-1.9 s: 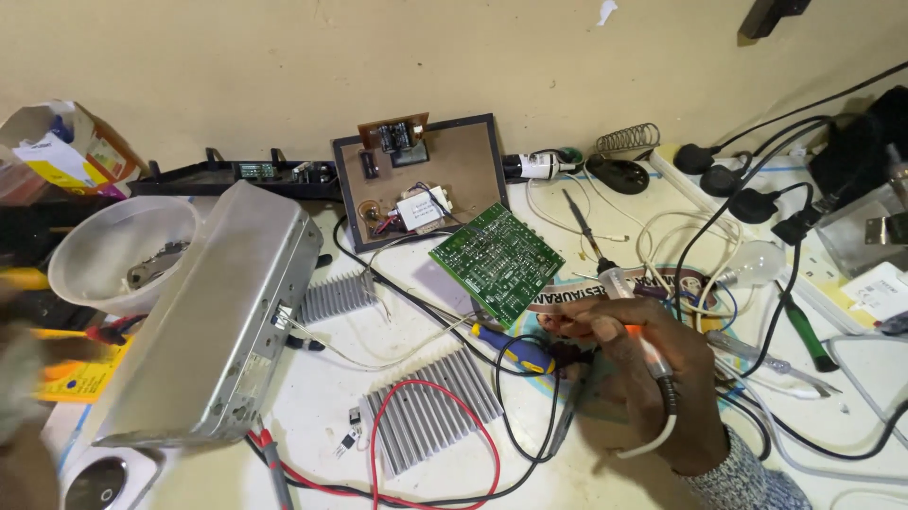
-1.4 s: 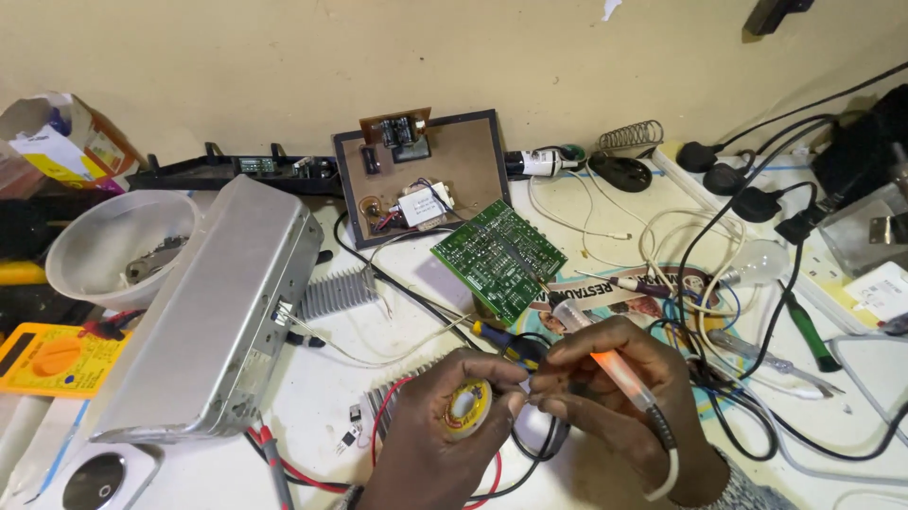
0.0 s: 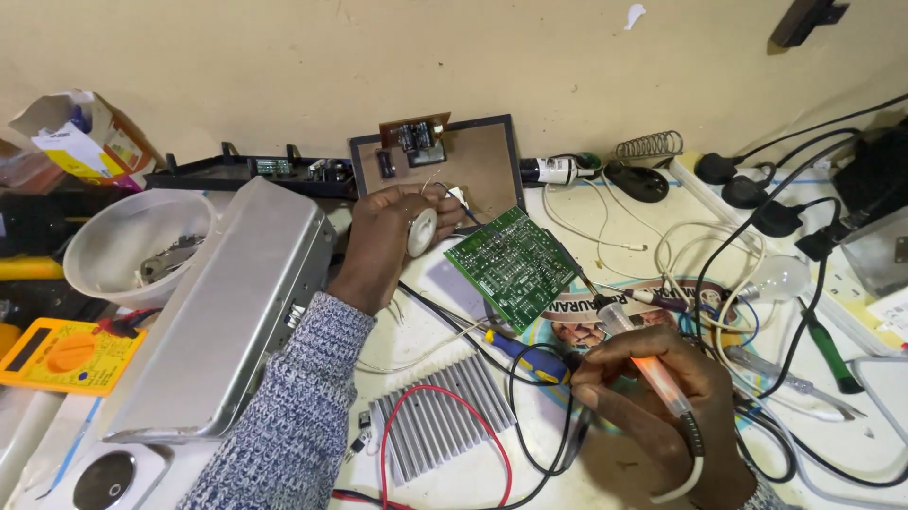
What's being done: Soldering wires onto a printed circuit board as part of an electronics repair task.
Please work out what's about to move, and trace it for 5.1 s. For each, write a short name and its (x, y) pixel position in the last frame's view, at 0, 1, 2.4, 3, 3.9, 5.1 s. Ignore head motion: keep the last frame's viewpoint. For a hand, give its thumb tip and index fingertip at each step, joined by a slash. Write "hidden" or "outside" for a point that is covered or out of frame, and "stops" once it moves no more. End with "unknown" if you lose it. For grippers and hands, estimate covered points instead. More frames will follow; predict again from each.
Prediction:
soldering iron with clear orange handle: (624, 333) (625, 330) (624, 329) (664, 309) (612, 339) (607, 382)
solder spool with yellow label: (421, 231) hidden hidden (434, 282) (367, 327) (373, 349)
thin white wire: (440, 188) (432, 199) (443, 219) (424, 234) (386, 263) (406, 272)
left hand: (432, 196)/(445, 192) (427, 201)/(434, 186) (450, 226)/(423, 207) (493, 278)/(493, 296) (389, 321)/(394, 317) (427, 345)/(423, 348)
right hand: (584, 391)/(595, 363) (583, 391)/(595, 358) (583, 387)/(594, 358) (616, 361)/(618, 326) (570, 393)/(577, 371) (635, 382)/(616, 377)

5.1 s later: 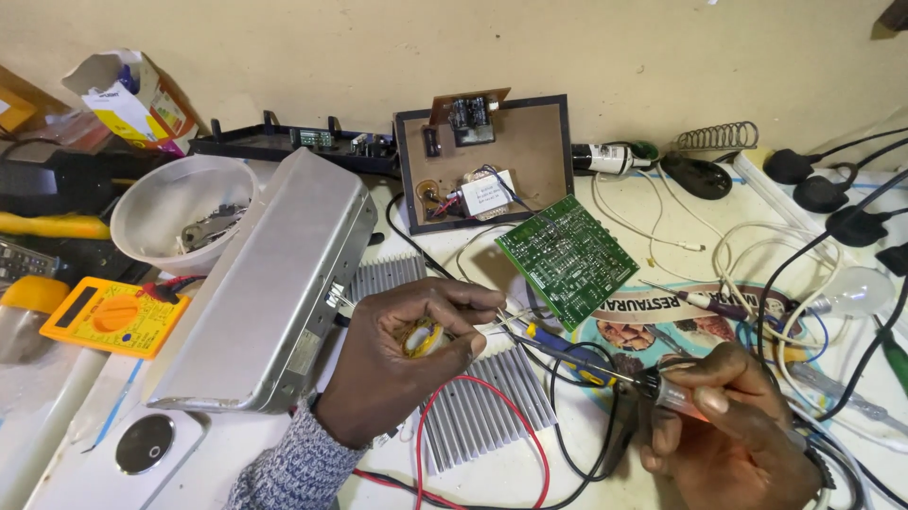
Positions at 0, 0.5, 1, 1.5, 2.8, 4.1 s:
soldering iron with clear orange handle: (671, 394) (675, 391) (687, 364) (698, 352) (725, 346) (735, 338)
solder spool with yellow label: (421, 339) (421, 339) (391, 294) (410, 216) (419, 224) (418, 221)
brown panel with transformer and amplifier board: (484, 162) (484, 162) (484, 162) (489, 160) (531, 201) (532, 201)
thin white wire: (460, 259) (460, 258) (461, 235) (445, 240) stops
left hand: (478, 339)/(474, 342) (478, 340)/(477, 340) (441, 275)/(446, 280) (421, 222)/(415, 198) (443, 231)/(462, 225) (443, 227)/(462, 210)
right hand: (705, 397)/(682, 389) (708, 393)/(679, 382) (720, 369)/(692, 351) (730, 357)/(691, 339) (757, 351)/(721, 334) (769, 350)/(738, 328)

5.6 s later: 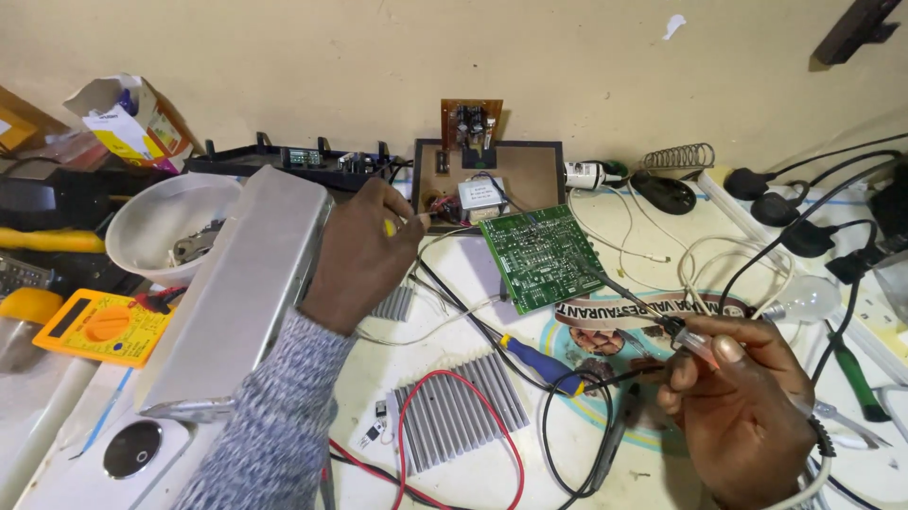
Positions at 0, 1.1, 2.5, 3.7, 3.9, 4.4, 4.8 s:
soldering iron with clear orange handle: (692, 339) (581, 343) (587, 350) (586, 351) (586, 351) (586, 352) (610, 325)
solder spool with yellow label: (390, 228) (409, 345) (393, 322) stops
thin white wire: (424, 249) (417, 260) (423, 269) stops
left hand: (421, 219)/(407, 217) (436, 338)/(424, 341) (439, 323)/(431, 329) (440, 326)/(433, 331) (441, 326)/(433, 330) (441, 326)/(433, 331) (434, 315)/(424, 324)
right hand: (725, 346)/(693, 326) (596, 338)/(595, 350) (604, 334)/(609, 358) (602, 335)/(606, 360) (602, 334)/(609, 359) (604, 332)/(610, 356) (631, 327)/(620, 313)

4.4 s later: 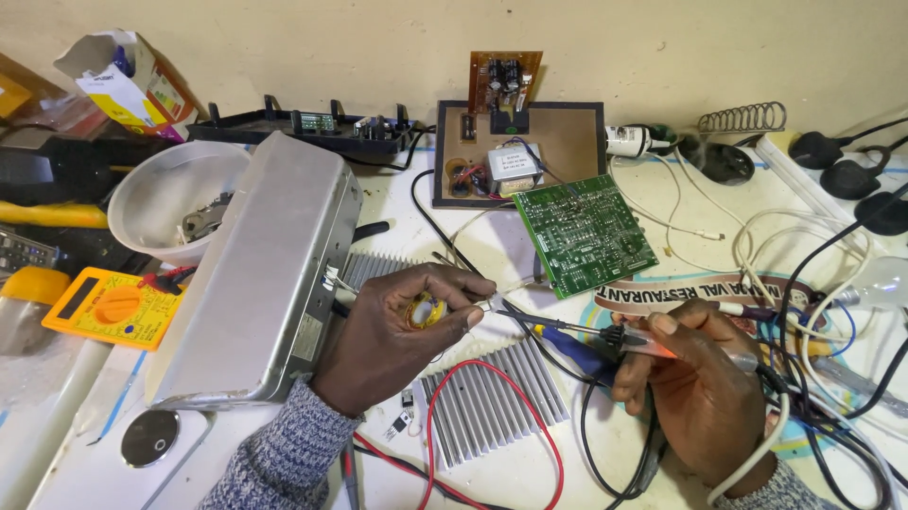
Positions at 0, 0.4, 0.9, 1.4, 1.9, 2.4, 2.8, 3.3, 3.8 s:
soldering iron with clear orange handle: (638, 341) (674, 314) (525, 270) (555, 277) (589, 283) (624, 323) (740, 398) (715, 415) (719, 418)
solder spool with yellow label: (424, 312) (426, 305) (429, 331) (405, 323) (443, 374) (444, 368) (437, 358) stops
left hand: (479, 314)/(470, 318) (471, 301)/(459, 311) (443, 282)/(439, 291) (418, 272)/(425, 281) (510, 347)/(506, 353) (495, 334)/(489, 348) (497, 339)/(491, 346) (500, 346)/(490, 348) (501, 348)/(493, 352)
right hand: (661, 320)/(667, 347) (704, 318)/(685, 300) (494, 291)/(502, 266) (504, 295)/(524, 274) (538, 296)/(563, 282) (594, 338)/(608, 288) (772, 401)/(735, 381) (737, 425)/(704, 401) (742, 424)/(713, 404)

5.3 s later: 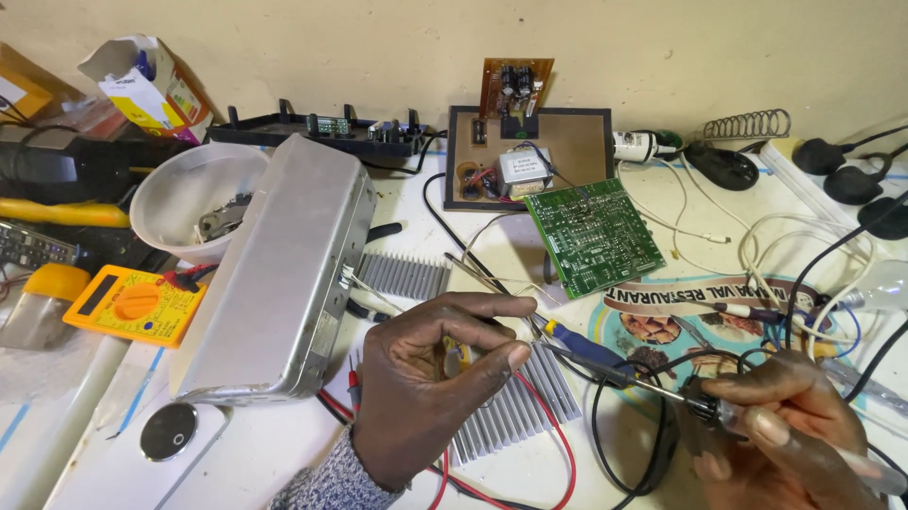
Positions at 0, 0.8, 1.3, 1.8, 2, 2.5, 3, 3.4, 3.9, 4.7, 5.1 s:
soldering iron with clear orange handle: (731, 414) (735, 413) outside (825, 165) (875, 159) (799, 251) (690, 212) (691, 208) (688, 185) (702, 160) (696, 164)
solder spool with yellow label: (463, 357) (463, 355) (465, 355) (498, 397) stops
green printed circuit board: (594, 237) (594, 237) (594, 237) (594, 237) (594, 237) (594, 237) (596, 236) (584, 227) (582, 204) (586, 188) (583, 188)
thin white wire: (467, 256) (467, 255) (471, 259) (464, 271) (463, 269) (481, 232) (513, 171) (508, 178) (515, 140) (508, 145) (508, 149)
left hand: (523, 345)/(515, 349) (523, 343)/(514, 349) (527, 344)/(519, 355) (526, 357)/(525, 357) (520, 346)/(527, 335) (502, 287)/(501, 265) (522, 170)/(517, 137) (518, 167)/(517, 141) (525, 123)/(538, 106) (531, 142)/(530, 126) (536, 148)/(528, 131)
right hand: (758, 418)/(721, 404) (761, 418)/(727, 400) outside (814, 179)/(824, 150) (873, 161)/(881, 145) (782, 259)/(757, 231) (618, 264)/(657, 209) (605, 265)/(671, 205) (599, 242)/(661, 186) (623, 210)/(689, 155) (617, 214)/(678, 163)

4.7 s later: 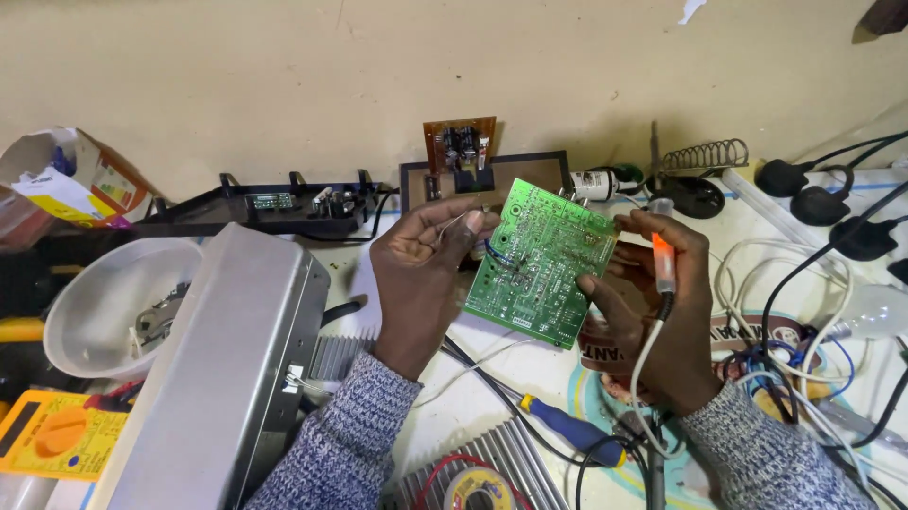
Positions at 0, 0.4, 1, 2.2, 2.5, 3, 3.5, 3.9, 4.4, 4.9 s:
left hand: (478, 219)/(475, 199) (484, 223)/(473, 206) (474, 209)/(467, 189) (479, 204)/(473, 205) (486, 211)/(481, 206) (492, 209)/(487, 210) (497, 213)/(490, 211) (494, 218)/(484, 223) stops

